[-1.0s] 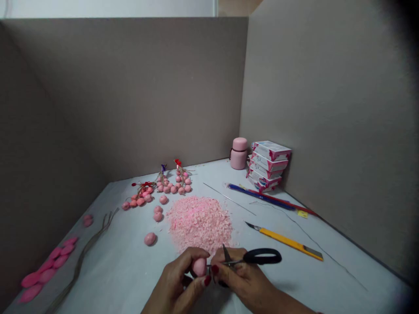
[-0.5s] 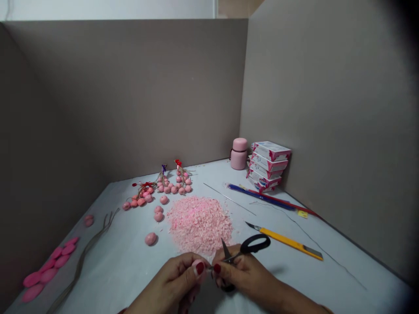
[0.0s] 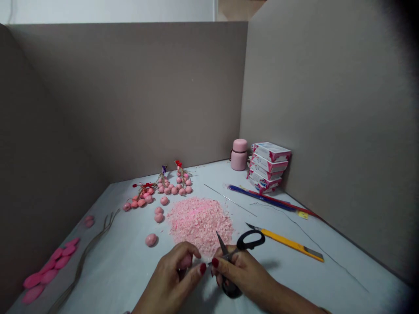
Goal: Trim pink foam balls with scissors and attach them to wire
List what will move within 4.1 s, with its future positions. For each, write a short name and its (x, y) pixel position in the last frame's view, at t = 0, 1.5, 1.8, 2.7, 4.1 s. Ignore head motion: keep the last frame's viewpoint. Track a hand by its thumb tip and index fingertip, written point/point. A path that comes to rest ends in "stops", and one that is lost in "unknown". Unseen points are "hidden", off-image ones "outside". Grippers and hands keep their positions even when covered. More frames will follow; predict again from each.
black-handled scissors: (230, 256) (237, 245) (237, 246) (245, 275) (236, 261)
pink foam ball: (186, 261) (188, 255) (192, 265) (197, 262) (203, 265)
left hand: (204, 262)/(200, 266) (193, 252)/(197, 257) (190, 264)/(202, 255) (200, 267)/(204, 254) (203, 270)/(207, 258)
right hand: (212, 257)/(215, 278) (219, 239)/(221, 263) (218, 240)/(224, 268) (219, 271)/(229, 293) (214, 258)/(219, 281)

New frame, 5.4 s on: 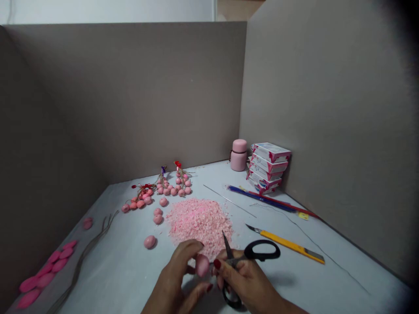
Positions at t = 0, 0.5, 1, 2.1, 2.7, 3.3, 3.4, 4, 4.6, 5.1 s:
pink foam ball: (202, 265) (201, 274) (202, 266) (203, 268) (202, 267) (202, 270) (201, 268) (201, 268) (200, 269) (194, 268)
left hand: (205, 276)/(202, 248) (200, 254)/(207, 283) (202, 267)/(207, 258) (202, 275)/(208, 257) (202, 274)/(209, 263) (202, 276)/(208, 261) (202, 276)/(207, 259) (204, 276)/(211, 264) (199, 269)/(202, 248) (196, 250)/(201, 265)
right hand: (215, 259)/(217, 281) (213, 268)/(219, 290) (215, 260)/(218, 282) (215, 257)/(215, 278) (214, 255)/(213, 275) (214, 257)/(214, 277) (214, 257)/(213, 275) (214, 257)/(213, 276) (212, 260)/(215, 282) (214, 261)/(214, 279)

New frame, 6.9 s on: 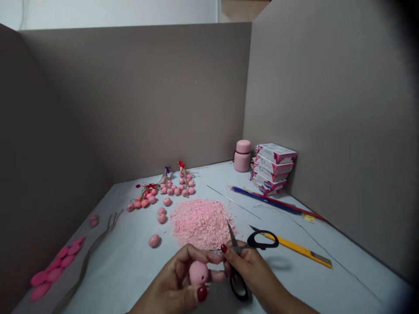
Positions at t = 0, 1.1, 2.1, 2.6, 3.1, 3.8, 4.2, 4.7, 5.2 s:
black-handled scissors: (241, 250) (243, 247) (244, 270) (237, 264) (237, 267) (235, 265) (241, 273) (240, 272) (240, 268)
pink foam ball: (198, 273) hidden (201, 258) (207, 271) (206, 273) (206, 275) (208, 279) (208, 281) (209, 271)
left hand: (207, 292)/(206, 268) (214, 284)/(218, 288) (202, 250)/(201, 264) (210, 269)/(208, 274) (211, 274)/(209, 274) (212, 279)/(211, 272) (207, 264)/(213, 277) (218, 283)/(211, 282) (215, 284)/(211, 261)
right hand: (222, 244)/(222, 261) (224, 238)/(225, 261) (221, 264)/(223, 289) (216, 261)/(217, 285) (217, 265)/(220, 286) (216, 264)/(219, 289) (218, 272)/(220, 297) (219, 276)/(225, 299) (218, 266)/(217, 283)

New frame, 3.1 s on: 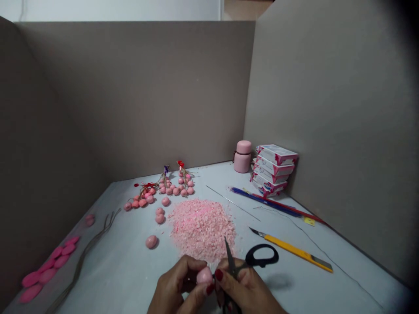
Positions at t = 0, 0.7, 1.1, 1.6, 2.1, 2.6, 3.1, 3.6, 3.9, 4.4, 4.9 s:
black-handled scissors: (237, 271) (235, 269) (241, 278) (240, 276) (239, 272) (241, 275) (240, 264) (241, 257) (236, 266) (240, 277) (248, 256)
pink foam ball: (204, 277) (205, 279) (206, 283) (206, 286) (208, 275) (207, 281) (192, 263) (188, 273) (187, 268) (186, 261) (185, 254)
left hand: (209, 278)/(207, 277) (211, 284)/(209, 276) (206, 267)/(211, 281) (217, 288)/(210, 287) (214, 289)/(210, 265) (214, 288)/(213, 272) (192, 247)/(198, 256) (193, 248)/(194, 273) (209, 282)/(211, 263) (202, 272)/(205, 284) (194, 263)/(194, 252)
right hand: (216, 269)/(219, 290) (215, 268)/(217, 294) (217, 276)/(219, 302) (218, 280)/(224, 304) (217, 270)/(216, 287) (218, 272)/(220, 294) (219, 262)/(219, 280) (218, 254)/(219, 274) (216, 266)/(218, 286) (217, 276)/(229, 297) (224, 248)/(230, 275)

